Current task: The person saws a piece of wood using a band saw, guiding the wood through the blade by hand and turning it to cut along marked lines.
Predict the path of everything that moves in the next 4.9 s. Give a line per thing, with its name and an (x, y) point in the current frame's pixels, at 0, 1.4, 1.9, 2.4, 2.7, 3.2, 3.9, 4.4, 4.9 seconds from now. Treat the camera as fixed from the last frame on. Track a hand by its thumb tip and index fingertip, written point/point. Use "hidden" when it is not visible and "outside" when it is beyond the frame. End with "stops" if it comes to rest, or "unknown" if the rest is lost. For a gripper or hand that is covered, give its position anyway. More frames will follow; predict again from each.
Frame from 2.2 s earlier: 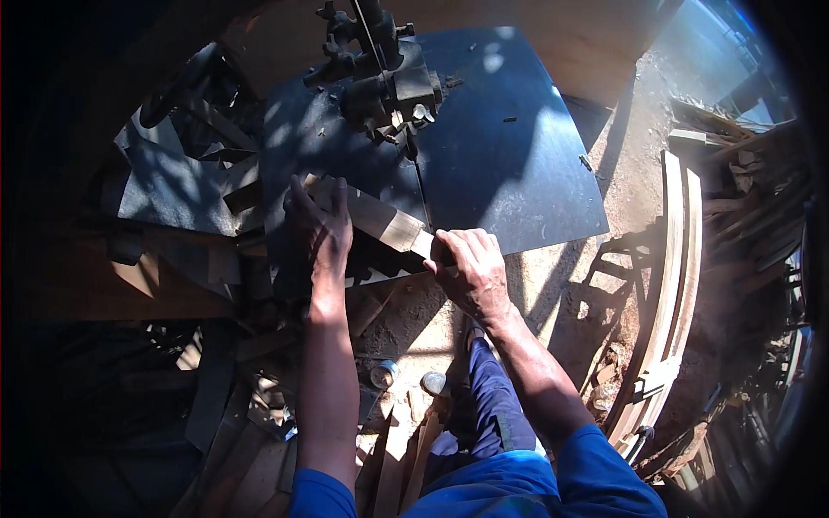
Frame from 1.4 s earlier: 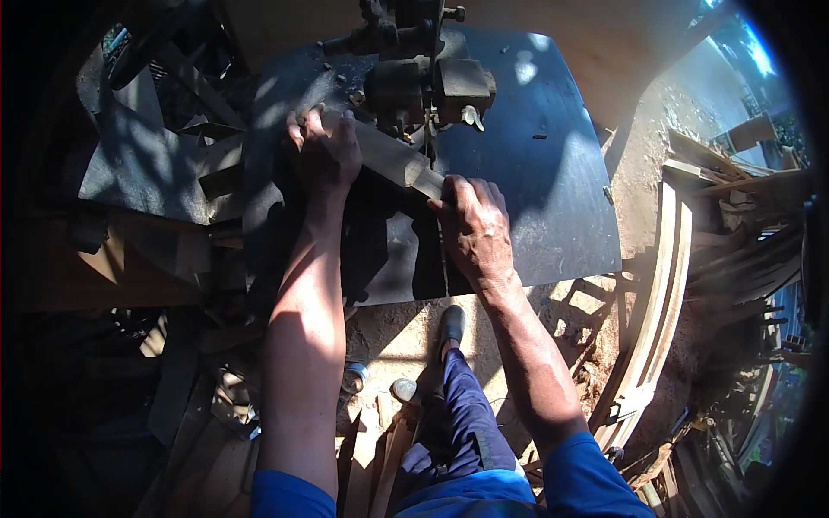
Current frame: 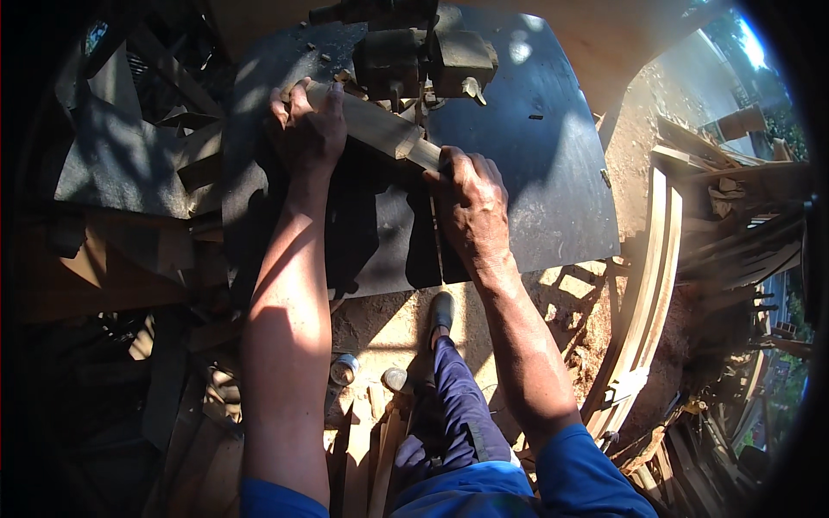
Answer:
wooden block with tenon ends: (373, 126) (371, 121) (371, 121) (368, 134) (356, 193) (470, 203) (468, 136) (463, 122) (464, 112)
left hand: (327, 97)/(325, 87) (334, 92)/(306, 82) (339, 93)/(309, 82) (340, 100)/(307, 94) (322, 174)/(284, 150) (396, 273)/(398, 247) (418, 210)/(404, 186) (423, 187)/(403, 171) (432, 181)/(411, 168)
right hand: (432, 174)/(447, 155) (427, 169)/(445, 150) (428, 168)/(447, 150) (431, 183)/(451, 162) (438, 244)/(453, 212) (532, 184)/(535, 159) (493, 147)/(518, 89) (487, 127)/(511, 74) (489, 111)/(506, 58)

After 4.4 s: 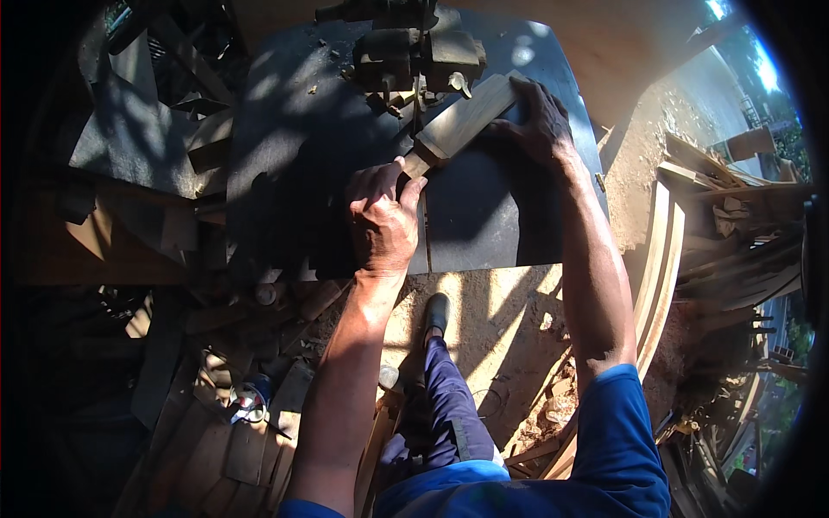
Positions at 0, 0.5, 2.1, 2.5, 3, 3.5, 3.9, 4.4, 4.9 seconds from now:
left hand: (420, 179)/(401, 163) (428, 174)/(408, 160) (426, 171)/(409, 156) (424, 171)/(408, 157) (422, 167)/(405, 154) stops
right hand: (487, 127)/(514, 78) (490, 112)/(510, 63) (487, 112)/(508, 65) (484, 111)/(506, 63) stops

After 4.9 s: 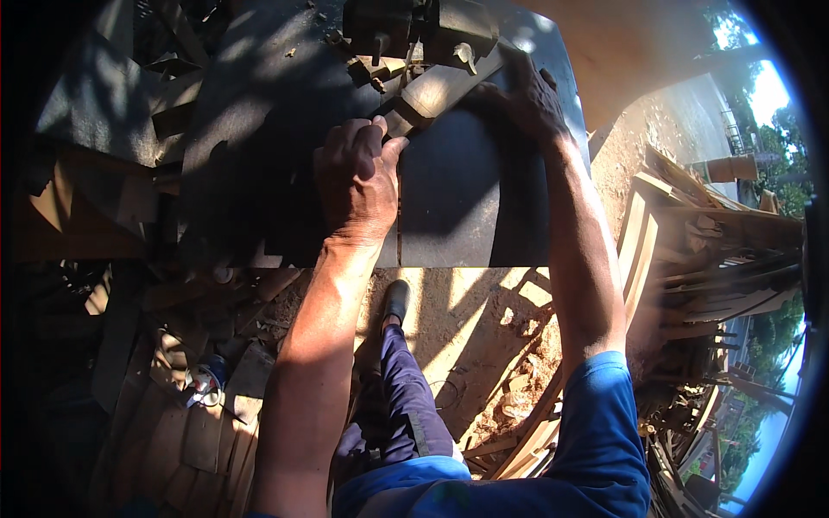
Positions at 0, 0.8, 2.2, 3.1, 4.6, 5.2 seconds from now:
wooden block with tenon ends: (444, 85) (449, 120) (523, 453) (520, 462) hidden hidden
wooden block with tenon ends: hidden hidden (576, 399) (576, 399) (485, 401) (436, 192)
left hand: (400, 142)/(383, 126) (390, 184)/(369, 160) (347, 451)/(341, 435) (420, 486)/(413, 469) (469, 453)/(484, 433) (398, 269)/(400, 258)
right hand: (474, 90)/(504, 46) (469, 132)/(505, 84) (505, 460)/(512, 465) (504, 453)/(531, 455) (527, 434)/(537, 423) (497, 207)/(491, 173)

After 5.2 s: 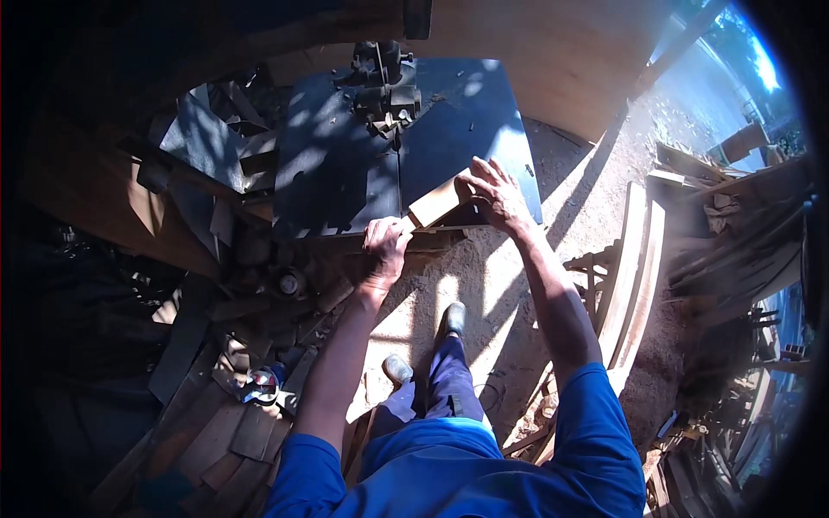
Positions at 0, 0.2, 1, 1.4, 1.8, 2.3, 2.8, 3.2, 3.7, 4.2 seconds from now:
wooden block with tenon ends: (442, 201) (452, 182) (440, 145) (440, 140) (440, 139) stops
left hand: (410, 238)/(410, 230) (415, 221)/(413, 213) (406, 179)/(393, 167) (405, 176)/(392, 164) (405, 176)/(392, 164) (403, 173)/(392, 162) stops
right hand: (472, 198)/(464, 177) (466, 185)/(463, 159) (444, 151)/(453, 117) stops

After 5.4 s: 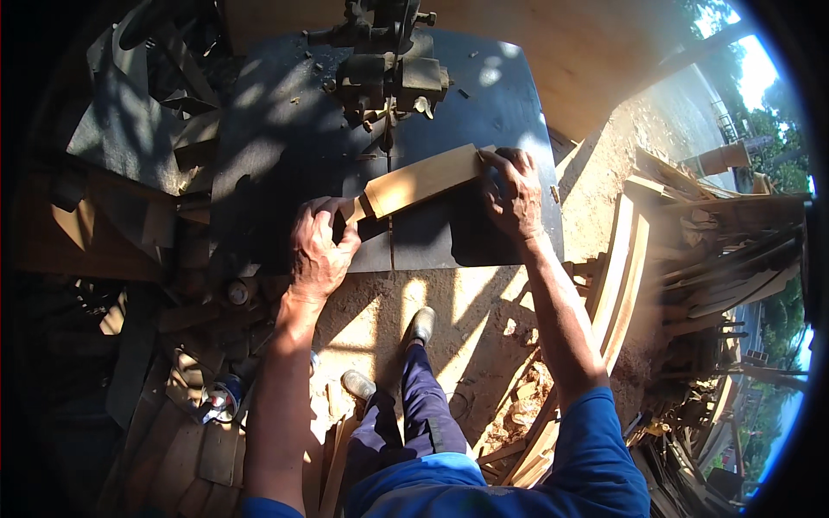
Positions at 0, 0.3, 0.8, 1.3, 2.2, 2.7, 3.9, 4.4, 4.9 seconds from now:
wooden block with tenon ends: (420, 181) (350, 192) (338, 159) (344, 134) (345, 128) (346, 126) (346, 126) (350, 128) (342, 133)
left hand: (348, 224)/(342, 201) (279, 183)/(277, 160) (312, 123)/(291, 106) (324, 106)/(300, 83) unknown
right hand: (474, 180)/(482, 147) (423, 236)/(425, 219) (382, 217)/(397, 196) (385, 188)/(403, 169) (388, 179)/(403, 163) (389, 176)/(404, 161) stops

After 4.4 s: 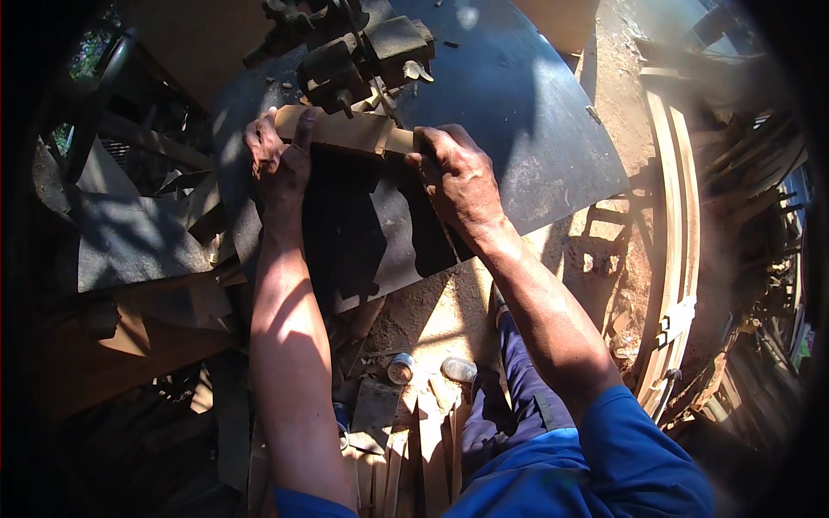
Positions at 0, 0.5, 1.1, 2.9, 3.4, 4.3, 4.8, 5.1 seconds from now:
wooden block with tenon ends: (346, 131) (339, 139) (337, 135) (341, 202) (344, 144) (346, 129) stops
left hand: (314, 113)/(271, 109) (304, 126)/(263, 124) (304, 124)/(264, 122) (305, 174)/(270, 170) (303, 119)/(276, 116) unknown
right hand: (415, 155)/(418, 137) (411, 158)/(416, 134) (411, 155)/(414, 131) (421, 256)/(423, 224) (416, 188)/(425, 163) (417, 167)/(423, 146) stops

